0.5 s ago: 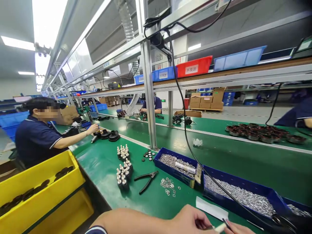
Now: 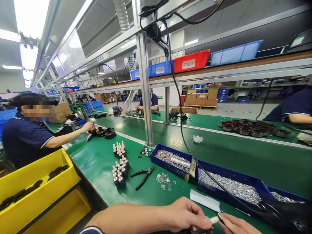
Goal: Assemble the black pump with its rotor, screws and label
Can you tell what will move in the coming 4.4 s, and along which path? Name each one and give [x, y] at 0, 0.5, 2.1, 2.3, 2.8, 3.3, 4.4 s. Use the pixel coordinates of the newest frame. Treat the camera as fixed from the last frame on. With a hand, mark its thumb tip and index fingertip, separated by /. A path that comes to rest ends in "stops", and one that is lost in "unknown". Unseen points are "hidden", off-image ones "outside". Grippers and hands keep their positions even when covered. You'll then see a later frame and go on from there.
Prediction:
dark cylindrical rotor with white shaft: [204, 226] [209, 229] [218, 231] [216, 230] [214, 228] [215, 231] [220, 232]

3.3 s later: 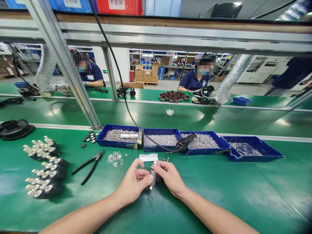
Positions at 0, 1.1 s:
left hand: [154, 175]/[143, 170] [153, 189]/[153, 167]
right hand: [152, 165]/[153, 173] [151, 198]/[153, 169]

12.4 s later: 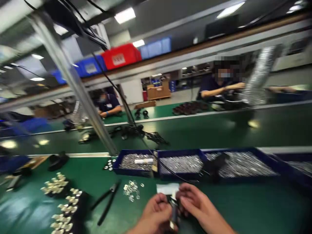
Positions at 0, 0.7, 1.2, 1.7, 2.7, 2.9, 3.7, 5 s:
dark cylindrical rotor with white shaft: [175, 213] [176, 221] [176, 221] [176, 220] [174, 215] stops
left hand: [174, 210]/[170, 207] [177, 215]/[170, 207] [174, 216]/[171, 204] [174, 214]/[172, 200] [174, 212]/[167, 197] [174, 213]/[169, 198] [171, 221]/[168, 203] [175, 231]/[173, 205]
right hand: [183, 203]/[179, 196] [176, 208]/[173, 206] [178, 212]/[174, 208] [178, 207]/[175, 204] outside/[169, 201] outside/[170, 205] outside/[174, 203] outside/[173, 203]

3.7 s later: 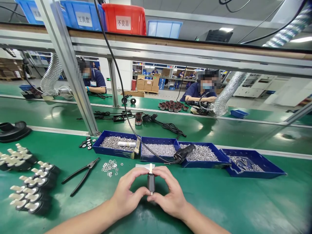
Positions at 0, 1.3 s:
left hand: [146, 187]/[148, 174] [148, 194]/[150, 176]

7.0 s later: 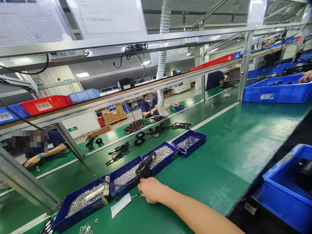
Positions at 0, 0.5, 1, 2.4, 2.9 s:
black pump housing: hidden hidden [125, 223] hidden [138, 208]
long silver screw: [140, 196] [139, 202] hidden hidden hidden
right hand: [143, 198]/[142, 195] [141, 201]/[139, 202] [142, 212]/[143, 203] unknown

